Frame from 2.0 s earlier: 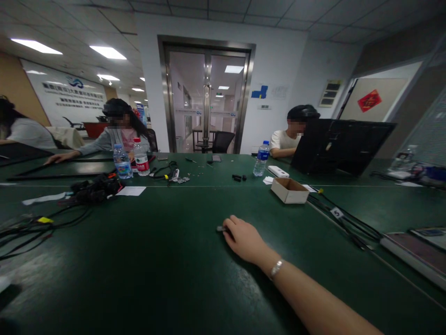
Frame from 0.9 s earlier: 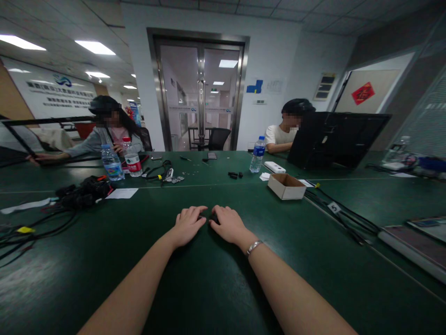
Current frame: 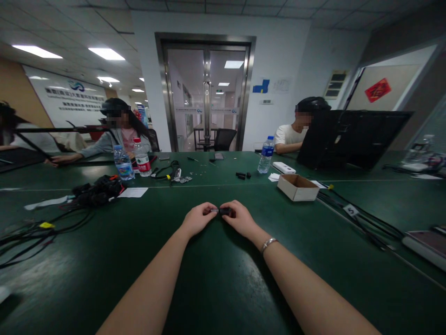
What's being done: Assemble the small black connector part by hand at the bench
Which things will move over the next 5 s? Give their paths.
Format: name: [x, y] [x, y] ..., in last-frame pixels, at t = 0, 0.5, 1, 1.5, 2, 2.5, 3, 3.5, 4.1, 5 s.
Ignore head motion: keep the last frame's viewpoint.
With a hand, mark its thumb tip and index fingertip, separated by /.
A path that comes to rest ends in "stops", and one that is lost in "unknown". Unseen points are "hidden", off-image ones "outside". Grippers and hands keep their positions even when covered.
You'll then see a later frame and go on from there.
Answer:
left hand: [215, 213]/[216, 211] [216, 212]/[215, 209] [217, 212]/[217, 210] [217, 213]/[217, 209] [216, 215]/[217, 207] [215, 215]/[215, 206] [217, 212]/[217, 210] [217, 213]/[217, 205] [216, 213]/[214, 208] [215, 211]/[212, 202]

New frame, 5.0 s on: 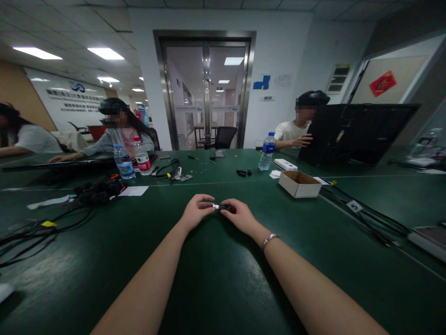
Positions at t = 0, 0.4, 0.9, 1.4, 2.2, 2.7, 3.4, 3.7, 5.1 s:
left hand: [215, 209]/[213, 200] [214, 201]/[212, 209] [215, 207]/[216, 206] [215, 202]/[214, 211] [214, 201]/[213, 212] [214, 209]/[214, 206] stops

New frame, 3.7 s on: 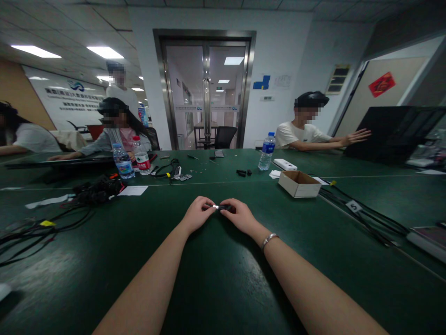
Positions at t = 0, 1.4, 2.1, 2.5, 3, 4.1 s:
left hand: [216, 207]/[215, 207] [216, 208]/[215, 204] [216, 206]/[215, 206] [215, 205]/[214, 212] [216, 206]/[212, 221] unknown
right hand: [222, 211]/[220, 206] [222, 212]/[220, 206] [223, 211]/[220, 206] [222, 212]/[219, 205] [217, 217]/[217, 215] [243, 211]/[245, 219]

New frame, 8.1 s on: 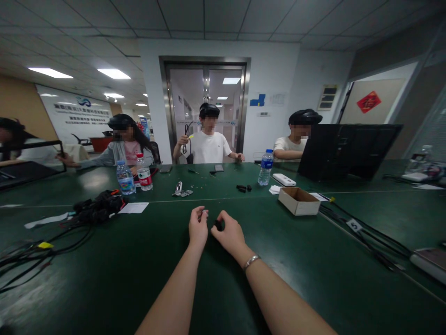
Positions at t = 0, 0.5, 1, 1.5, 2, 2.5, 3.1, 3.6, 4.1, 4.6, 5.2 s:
silver metal connector plug: [206, 214] [210, 215] [209, 214] [210, 214] [213, 215] [212, 216] [213, 217] [214, 216] [213, 216] [214, 219] [215, 218]
left hand: [206, 212]/[206, 208] [212, 212]/[209, 212] [212, 211]/[205, 208] [214, 213]/[212, 209] [215, 214]/[213, 211] [216, 217]/[214, 213] [216, 218]/[216, 215] [217, 220]/[217, 214] [218, 216]/[214, 211] [215, 215]/[212, 223] [216, 218]/[215, 217]
right hand: [215, 226]/[218, 224] [217, 219]/[215, 220] [216, 218]/[213, 214] [215, 221]/[215, 216] [216, 222]/[217, 219] [215, 224]/[215, 219] [219, 215]/[217, 214] stops

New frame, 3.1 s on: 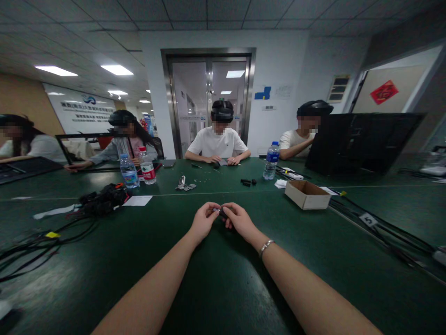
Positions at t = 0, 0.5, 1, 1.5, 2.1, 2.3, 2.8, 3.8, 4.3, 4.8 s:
left hand: [220, 212]/[219, 208] [221, 213]/[220, 208] [221, 210]/[217, 205] [219, 208]/[216, 217] [220, 212]/[219, 210] [221, 214]/[220, 213] [217, 207]/[217, 213] [216, 206]/[218, 216] [218, 210]/[219, 217] [219, 212]/[219, 212]

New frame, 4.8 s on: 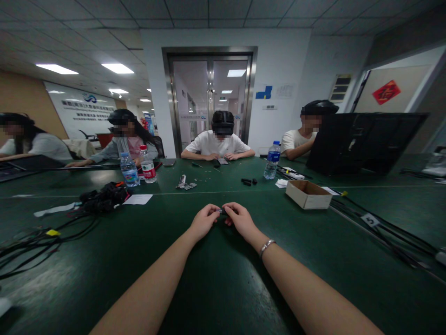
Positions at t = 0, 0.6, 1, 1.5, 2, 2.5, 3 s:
left hand: [219, 211]/[220, 212] [217, 210]/[219, 216] [218, 209]/[219, 212] [218, 209]/[220, 215] [218, 214]/[220, 211] [219, 211]/[220, 212] [217, 206]/[214, 220]

